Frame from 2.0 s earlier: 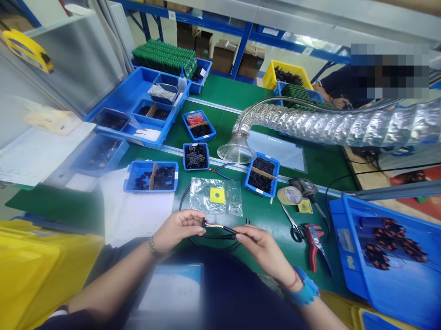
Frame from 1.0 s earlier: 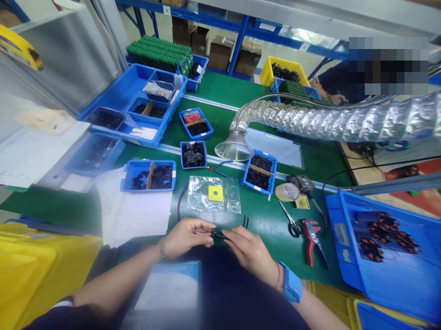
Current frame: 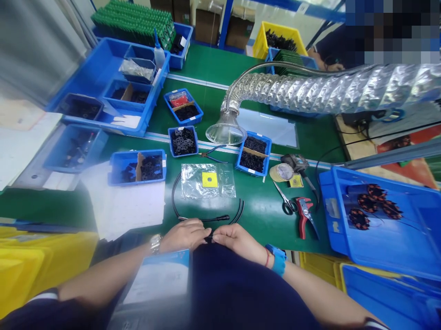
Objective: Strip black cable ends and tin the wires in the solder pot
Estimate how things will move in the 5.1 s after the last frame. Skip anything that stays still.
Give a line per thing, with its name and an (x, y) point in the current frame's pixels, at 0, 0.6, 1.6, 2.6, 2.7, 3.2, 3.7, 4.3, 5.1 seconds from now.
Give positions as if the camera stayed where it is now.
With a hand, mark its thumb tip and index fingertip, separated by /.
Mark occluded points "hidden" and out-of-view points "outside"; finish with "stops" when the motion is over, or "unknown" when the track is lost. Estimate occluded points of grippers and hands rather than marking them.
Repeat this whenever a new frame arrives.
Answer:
short black cable with colored wire ends: (210, 238) (211, 231) (261, 200) (268, 205) stops
short black cable with colored wire ends: (215, 219) (215, 219) (215, 219) (228, 182) (228, 181) (225, 184) (208, 195) (210, 209) (203, 212)
small black plastic cable fitting: (208, 238) (208, 230) (256, 197) stops
left hand: (207, 241)/(212, 233) (207, 239)/(209, 218) (191, 217)/(191, 216) (176, 197)/(178, 199) (170, 192)/(172, 193) (160, 170)/(162, 169) (159, 171)/(160, 167) (158, 167)/(158, 167) (184, 200)/(187, 189)
right hand: (213, 237)/(216, 247) (220, 234)/(215, 229) (260, 198)/(257, 196) (211, 184)/(205, 183) (212, 184)/(206, 182) (209, 181)/(205, 181) (209, 194)/(206, 193) (212, 200)/(209, 201) (215, 214)/(209, 213)

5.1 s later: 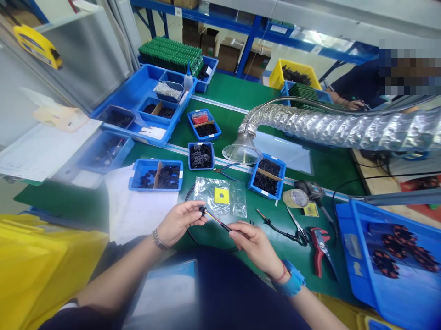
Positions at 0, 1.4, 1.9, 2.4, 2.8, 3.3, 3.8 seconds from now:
short black cable with colored wire ends: (229, 230) (228, 247) (223, 263) (225, 246) (225, 247) (226, 260) (227, 259)
small black plastic cable fitting: (203, 210) (221, 245) (220, 263) (221, 244) (222, 244) (224, 258) (226, 257)
left hand: (202, 214)/(204, 204) (219, 252)/(217, 245) (220, 266)/(221, 266) (214, 245)/(222, 226) (223, 255)/(224, 243) (224, 271)/(230, 256) (227, 270)/(231, 257)
right hand: (231, 233)/(224, 231) (231, 253)/(226, 249) (225, 264)/(225, 274) (227, 250)/(223, 254) (227, 251)/(227, 259) (231, 260)/(229, 272) (230, 261)/(232, 276)

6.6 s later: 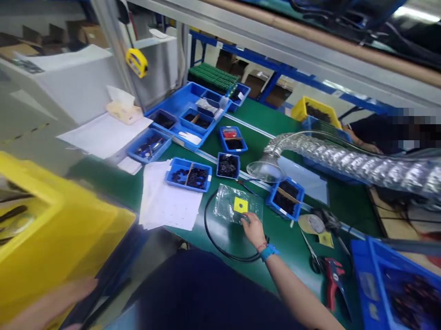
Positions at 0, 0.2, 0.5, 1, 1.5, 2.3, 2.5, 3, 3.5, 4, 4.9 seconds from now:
red and blue wire stripper: (334, 281) (334, 281) (334, 281) (334, 281) (334, 281) (334, 281) (334, 281) (334, 281) (334, 281) (334, 281) (319, 284)
clear plastic bag with yellow label: (238, 205) (238, 205) (238, 206) (239, 205) (237, 207) (320, 210) (351, 206) (345, 215) stops
long curved black cable: (219, 250) (219, 250) (219, 250) (219, 250) (219, 250) (219, 250) (219, 250) (219, 250) (213, 244) (233, 258) (208, 226)
long curved black cable: (220, 253) (220, 253) (220, 253) (220, 253) (220, 253) (220, 253) (220, 253) (220, 253) (215, 247) (237, 262) (215, 231)
right hand: (243, 220)/(242, 215) (258, 219)/(262, 217) (257, 213)/(256, 214) (258, 206)/(251, 209) (253, 209)/(249, 209) (325, 212)/(326, 208) (356, 205)/(351, 203) (337, 213)/(335, 209) (258, 262)/(252, 252) (271, 261)/(269, 251) (315, 297)/(326, 295)

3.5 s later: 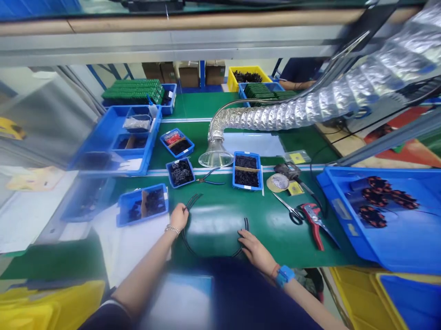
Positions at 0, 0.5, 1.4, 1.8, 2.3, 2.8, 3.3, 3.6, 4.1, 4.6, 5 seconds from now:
red and blue wire stripper: (314, 222) (314, 222) (300, 237) (289, 240) (278, 238) (279, 242) (269, 255) (268, 253) (266, 251) (260, 252) (260, 251)
long curved black cable: (201, 256) (223, 258) (188, 241) (189, 242) (189, 240) (178, 234) (178, 237) (177, 237) (176, 236) stops
long curved black cable: (203, 258) (226, 261) (192, 245) (193, 246) (193, 244) (208, 266) stops
left hand: (186, 210)/(187, 209) (201, 220)/(202, 211) (244, 238)/(241, 238) (245, 236)/(243, 232) (243, 235)/(242, 234) (227, 229)/(230, 229) (235, 236)/(238, 243) (234, 237)/(237, 242) (232, 234)/(233, 241) (229, 232)/(230, 240) (228, 231)/(231, 239)
right hand: (245, 248)/(237, 242) (255, 240)/(250, 231) (300, 252)/(309, 243) (282, 261)/(281, 244) (271, 261)/(271, 240) (280, 272)/(269, 256) (292, 305)/(266, 278) (289, 303)/(262, 274) (282, 296)/(258, 273) (276, 305)/(251, 276) (275, 303)/(250, 269)

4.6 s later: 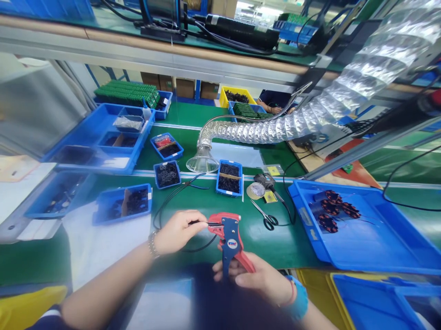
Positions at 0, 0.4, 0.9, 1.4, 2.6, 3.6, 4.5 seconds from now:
red and blue wire stripper: (232, 241) (232, 240) (233, 241) (234, 244) (235, 243) (250, 213) (249, 217)
long curved black cable: (157, 228) (158, 227) (160, 225) (162, 222) (161, 223) (164, 238) (169, 230)
left hand: (207, 224)/(207, 231) (206, 223)/(208, 231) (207, 222)/(206, 232) (208, 225)/(211, 233) (208, 223)/(207, 231) (217, 240)/(214, 252) (207, 235)/(211, 233)
right hand: (240, 283)/(222, 262) (239, 281)/(222, 257) (233, 272)/(225, 266) (240, 284)/(224, 261) (238, 285)/(225, 262) (231, 240)/(237, 228) (246, 231)/(246, 225)

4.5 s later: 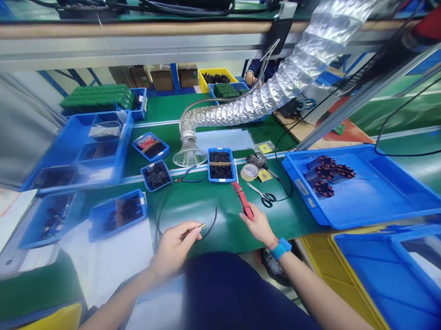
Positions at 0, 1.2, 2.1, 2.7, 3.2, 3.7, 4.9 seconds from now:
red and blue wire stripper: (243, 201) (220, 218) (219, 219) (235, 220) (232, 221) (231, 221) (197, 217)
long curved black cable: (158, 234) (163, 204) (162, 203) (169, 197) (165, 198) (165, 198) (154, 278)
left hand: (198, 230)/(203, 227) (185, 214)/(189, 212) (185, 212)/(188, 211) (197, 206)/(198, 207) (196, 207)/(199, 209) (196, 209)/(200, 211) (94, 243)/(92, 239)
right hand: (242, 215)/(242, 209) (231, 248)/(224, 248) (230, 251)/(220, 245) (245, 257)/(227, 248) (242, 255)/(230, 250) (238, 252)/(233, 250) (197, 245)/(190, 228)

